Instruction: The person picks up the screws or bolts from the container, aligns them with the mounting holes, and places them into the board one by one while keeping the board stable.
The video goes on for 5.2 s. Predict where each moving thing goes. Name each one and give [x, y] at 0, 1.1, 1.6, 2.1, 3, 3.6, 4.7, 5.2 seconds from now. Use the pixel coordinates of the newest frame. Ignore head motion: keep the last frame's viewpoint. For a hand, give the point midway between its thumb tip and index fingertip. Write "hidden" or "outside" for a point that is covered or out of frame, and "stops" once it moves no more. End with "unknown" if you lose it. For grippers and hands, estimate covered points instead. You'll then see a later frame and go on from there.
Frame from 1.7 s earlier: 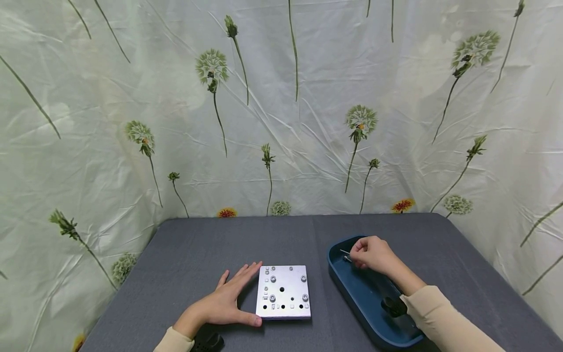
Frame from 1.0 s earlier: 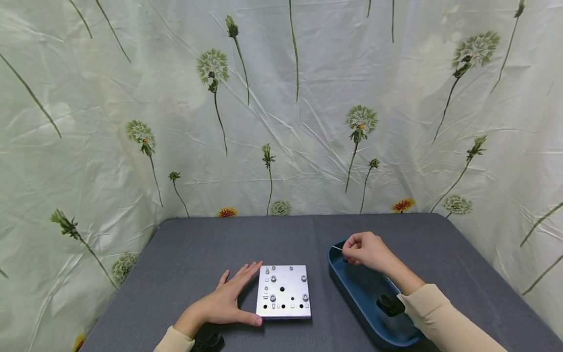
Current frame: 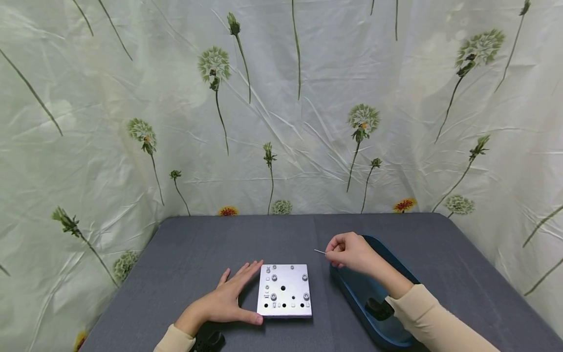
long thin silver screw: [320, 251] [303, 276] [299, 290] [299, 296] [295, 295] stops
right hand: [325, 260] [309, 282] [304, 295] [304, 298] [297, 295] [293, 296] [300, 286] [307, 274]

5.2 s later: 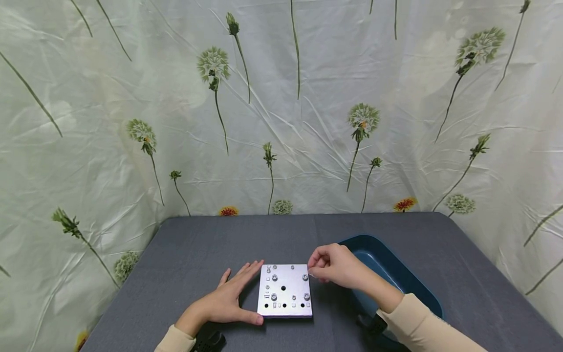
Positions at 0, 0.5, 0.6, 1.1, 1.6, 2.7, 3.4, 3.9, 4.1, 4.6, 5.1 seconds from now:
right hand: [307, 274] [321, 262] [324, 260] [333, 257] [341, 257] [344, 261] [345, 264] [345, 263] [345, 262] [347, 260] [346, 257]

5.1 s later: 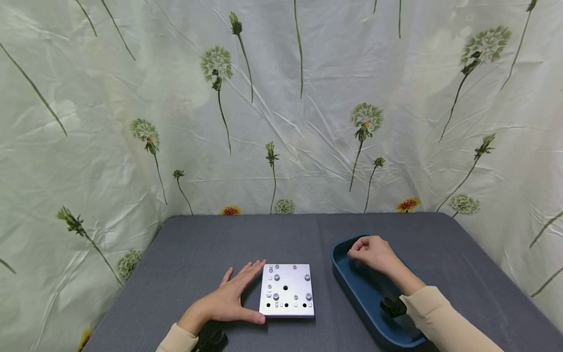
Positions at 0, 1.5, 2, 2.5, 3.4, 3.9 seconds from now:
short thick silver screw: [349, 253] [317, 251] [304, 258] [293, 268] [285, 281] [285, 283]
right hand: [349, 257] [316, 255] [302, 264] [290, 272] [282, 286] [281, 288]

